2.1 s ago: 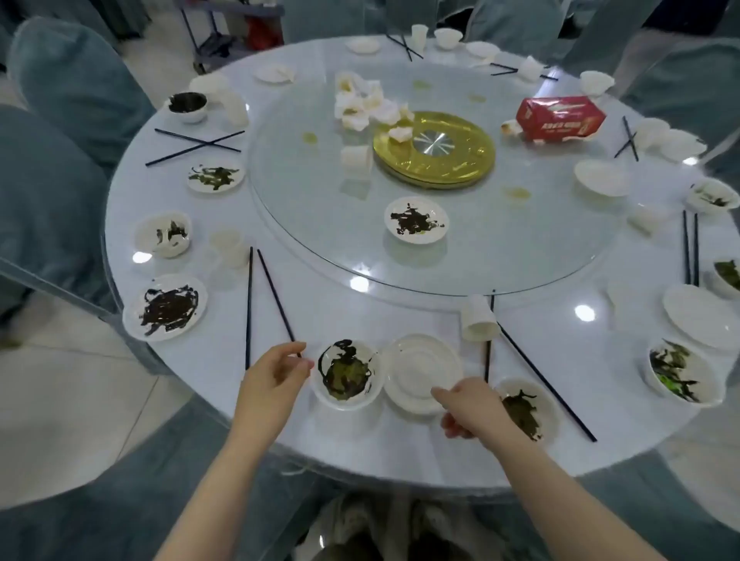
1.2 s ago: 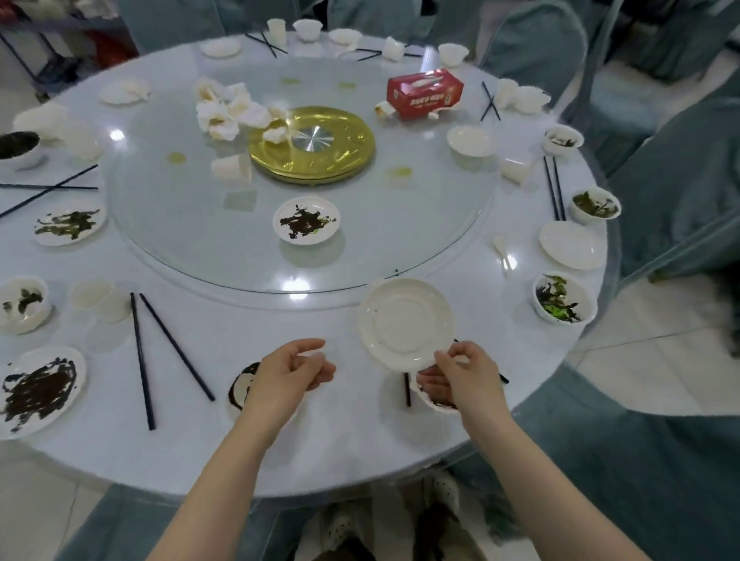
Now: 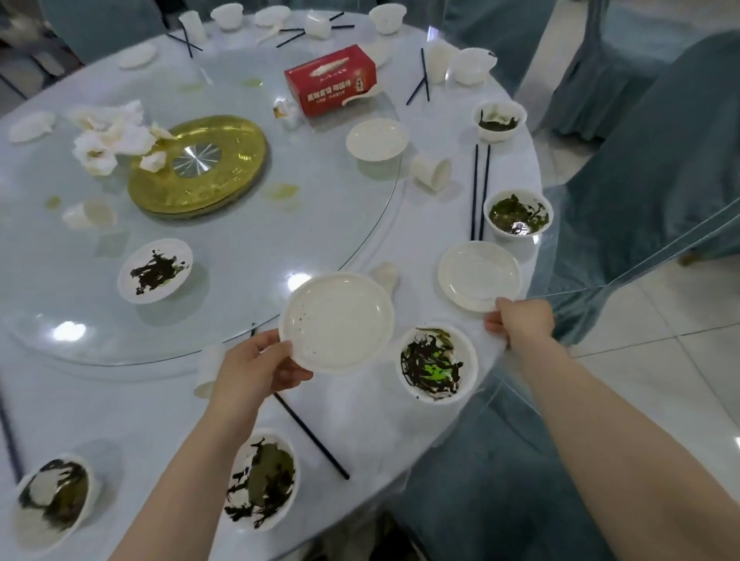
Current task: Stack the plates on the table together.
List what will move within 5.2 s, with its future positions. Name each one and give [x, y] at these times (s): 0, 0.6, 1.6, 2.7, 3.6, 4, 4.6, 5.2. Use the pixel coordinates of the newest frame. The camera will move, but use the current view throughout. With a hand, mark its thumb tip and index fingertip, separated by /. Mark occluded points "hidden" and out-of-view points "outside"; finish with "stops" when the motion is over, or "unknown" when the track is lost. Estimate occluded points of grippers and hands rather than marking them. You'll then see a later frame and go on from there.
small white plate: [336, 322] [328, 378] hidden hidden hidden hidden hidden hidden
small white plate: [480, 276] [413, 325] outside outside hidden hidden hidden hidden
white plate with brown sauce and green specks: [155, 271] [155, 271] [155, 271] [149, 271] outside outside outside outside
left hand: [288, 346]/[299, 335] [272, 407]/[285, 398] outside outside outside outside outside outside
right hand: [500, 301]/[498, 310] [458, 359]/[466, 358] outside [157, 302]/[161, 303] outside outside outside outside

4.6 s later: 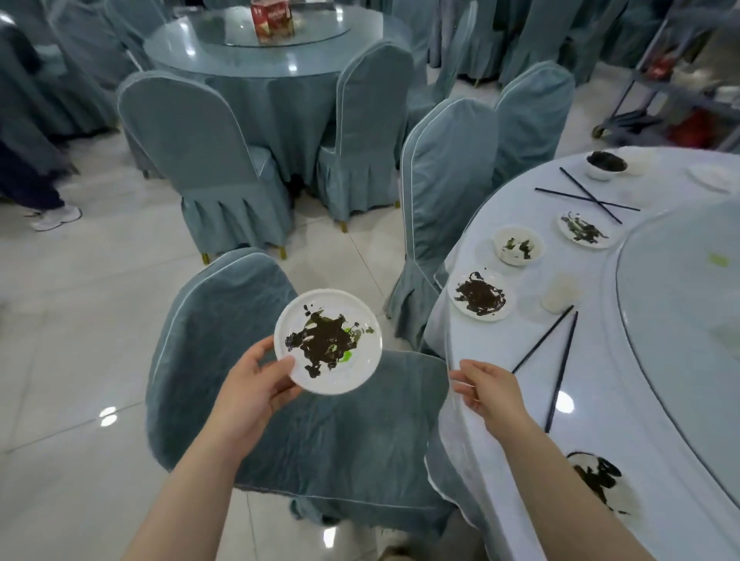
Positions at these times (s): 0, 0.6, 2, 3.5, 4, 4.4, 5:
white plate with brown sauce and green specks: [327, 341] [331, 313] hidden hidden hidden hidden hidden
white plate covered in dark sauce: [481, 294] [470, 298] outside [316, 85] [429, 72] [516, 84] [529, 92]
left hand: [295, 358]/[290, 337] [302, 330]/[298, 314] outside [289, 76]/[296, 72] [411, 64]/[419, 61] [498, 73]/[506, 71] [511, 81]/[518, 77]
right hand: [461, 364]/[459, 364] [480, 322]/[479, 325] [31, 314]/[30, 300] [357, 130]/[354, 130] [435, 139]/[436, 140] [516, 178]/[518, 183] [560, 219]/[552, 215]

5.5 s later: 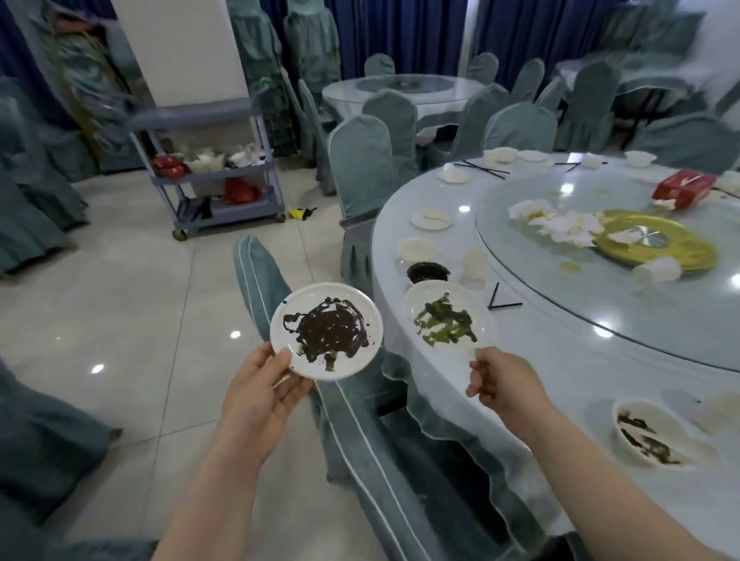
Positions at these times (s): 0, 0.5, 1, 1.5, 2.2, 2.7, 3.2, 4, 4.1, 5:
white plate covered in dark sauce: [326, 331] [186, 363] hidden hidden hidden hidden hidden hidden hidden hidden
white plate with green scraps: [447, 319] [229, 322] [165, 236] [172, 186] [253, 159] [321, 154] [382, 163] [413, 162] [414, 162] hidden
small white plate: [431, 219] [431, 219] [431, 219] [431, 219] [431, 219] [431, 219] [431, 219] [429, 192] [428, 185] [419, 150]
left hand: [289, 349]/[294, 337] [149, 361]/[158, 345] [121, 244]/[126, 233] [136, 187]/[140, 181] [231, 155]/[233, 149] [303, 150]/[307, 144] [366, 153]/[375, 155] [401, 155]/[409, 154] [402, 155]/[410, 156] [408, 139]/[416, 141]
right hand: [477, 355]/[471, 367] [254, 337]/[256, 327] [186, 245]/[182, 217] [187, 188]/[192, 178] [275, 165]/[275, 163] [338, 183]/[340, 183] [407, 219]/[402, 225] [414, 196]/[412, 193] [413, 190]/[412, 188] [417, 155]/[428, 150]

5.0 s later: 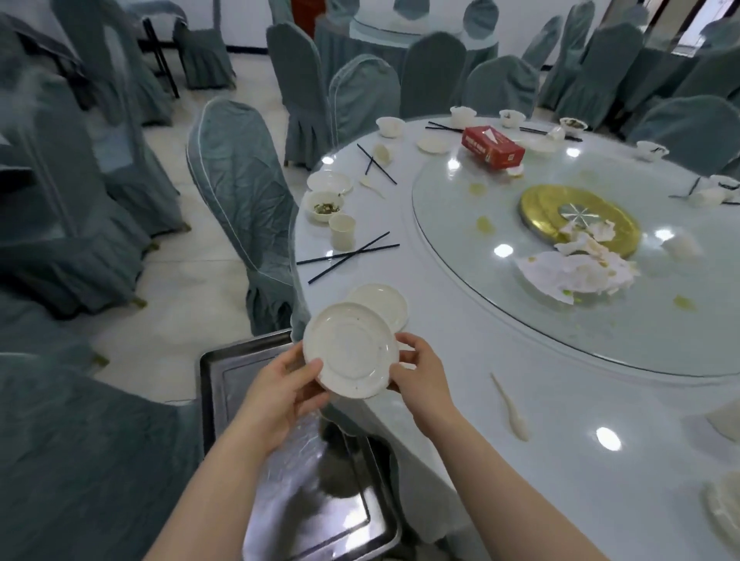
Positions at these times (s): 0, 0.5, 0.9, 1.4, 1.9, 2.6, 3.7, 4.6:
small white plate: [350, 349] [284, 356] [226, 409] outside hidden hidden hidden hidden
small white plate: [378, 307] [376, 308] [344, 333] [56, 539] outside outside [12, 170] [229, 101]
left hand: [321, 362]/[319, 340] [266, 382]/[251, 364] [206, 453]/[185, 431] outside unknown
right hand: [389, 368]/[393, 336] [389, 327]/[394, 340] [371, 349]/[371, 353] [115, 540]/[125, 532] outside outside [70, 189]/[67, 190] [276, 168]/[284, 176]

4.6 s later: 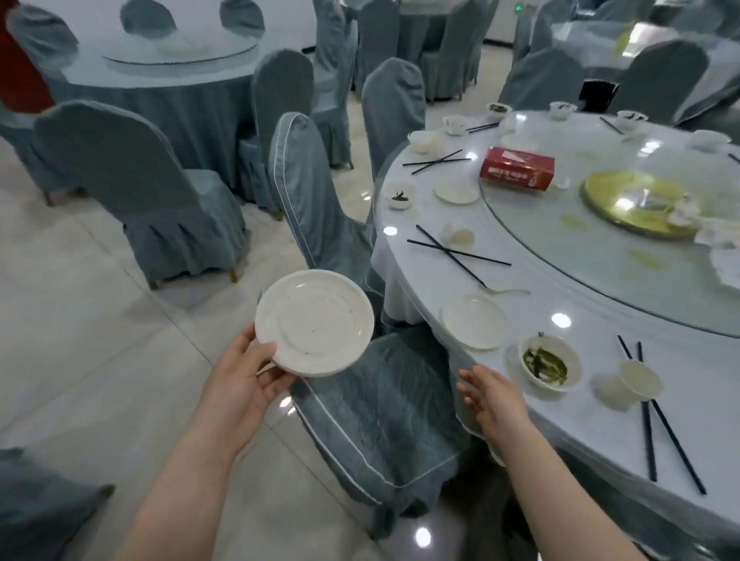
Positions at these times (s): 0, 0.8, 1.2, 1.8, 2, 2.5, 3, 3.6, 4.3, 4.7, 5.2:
small white plate: [314, 322] [258, 235] [236, 198] hidden hidden hidden hidden hidden hidden hidden hidden
small white plate: [475, 322] [405, 297] [315, 210] [254, 132] [283, 130] [333, 116] [363, 120] [368, 116] [285, 29] [282, 27] hidden
small white plate: [456, 192] [456, 192] [456, 192] [456, 192] [456, 192] [456, 192] [456, 190] [443, 165] [337, 14] [306, 29] [350, 41]
left hand: [275, 345]/[276, 320] [228, 246]/[232, 229] [209, 200]/[218, 189] [221, 121]/[229, 117] [256, 114]/[264, 111] [313, 110]/[321, 106] [344, 113]/[351, 112] [350, 112]/[355, 105] [263, 28]/[267, 24] [271, 26]/[273, 19] [328, 26]/[335, 26]
right hand: [473, 368]/[471, 367] [414, 320]/[412, 320] [325, 230]/[322, 229] [269, 145]/[276, 138] [296, 140]/[306, 133] [366, 133]/[367, 137] [449, 199]/[445, 206] [442, 172]/[444, 171] [332, 15]/[332, 16] [310, 13]/[312, 17] [355, 38]/[357, 27]

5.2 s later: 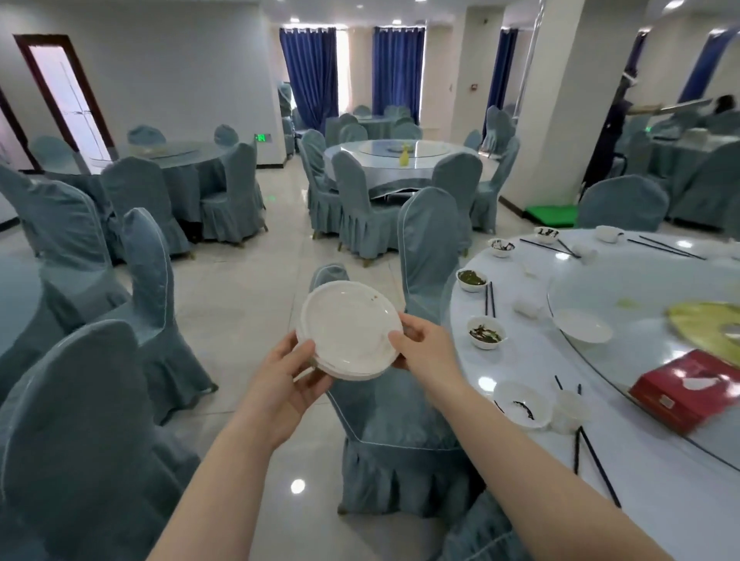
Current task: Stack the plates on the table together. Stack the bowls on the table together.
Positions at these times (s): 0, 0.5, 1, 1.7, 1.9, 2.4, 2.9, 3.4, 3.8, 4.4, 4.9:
small white plate: [350, 329] [388, 272] [437, 255] [493, 254] [493, 254] [479, 252] hidden hidden hidden hidden hidden
small white plate: [583, 326] [583, 326] [583, 326] [583, 326] [580, 325] [547, 272] [454, 265] [468, 271] [564, 296] [589, 299] [589, 299]
left hand: [315, 338]/[318, 324] [360, 269]/[366, 263] [412, 250]/[418, 246] [475, 246]/[480, 243] [477, 247]/[481, 244] [460, 247]/[466, 243] [431, 260]/[438, 254] [448, 266]/[452, 260] [464, 272]/[467, 272] [467, 289]/[462, 290] [458, 290]/[456, 291]
right hand: [392, 333]/[386, 309] [418, 276]/[419, 268] [493, 287]/[491, 286] [580, 338]/[577, 346] [585, 343]/[581, 347] [555, 286]/[561, 288] [478, 278]/[479, 274] [481, 288]/[480, 287] [563, 309]/[565, 313] [585, 321]/[582, 327] [567, 333]/[562, 331]

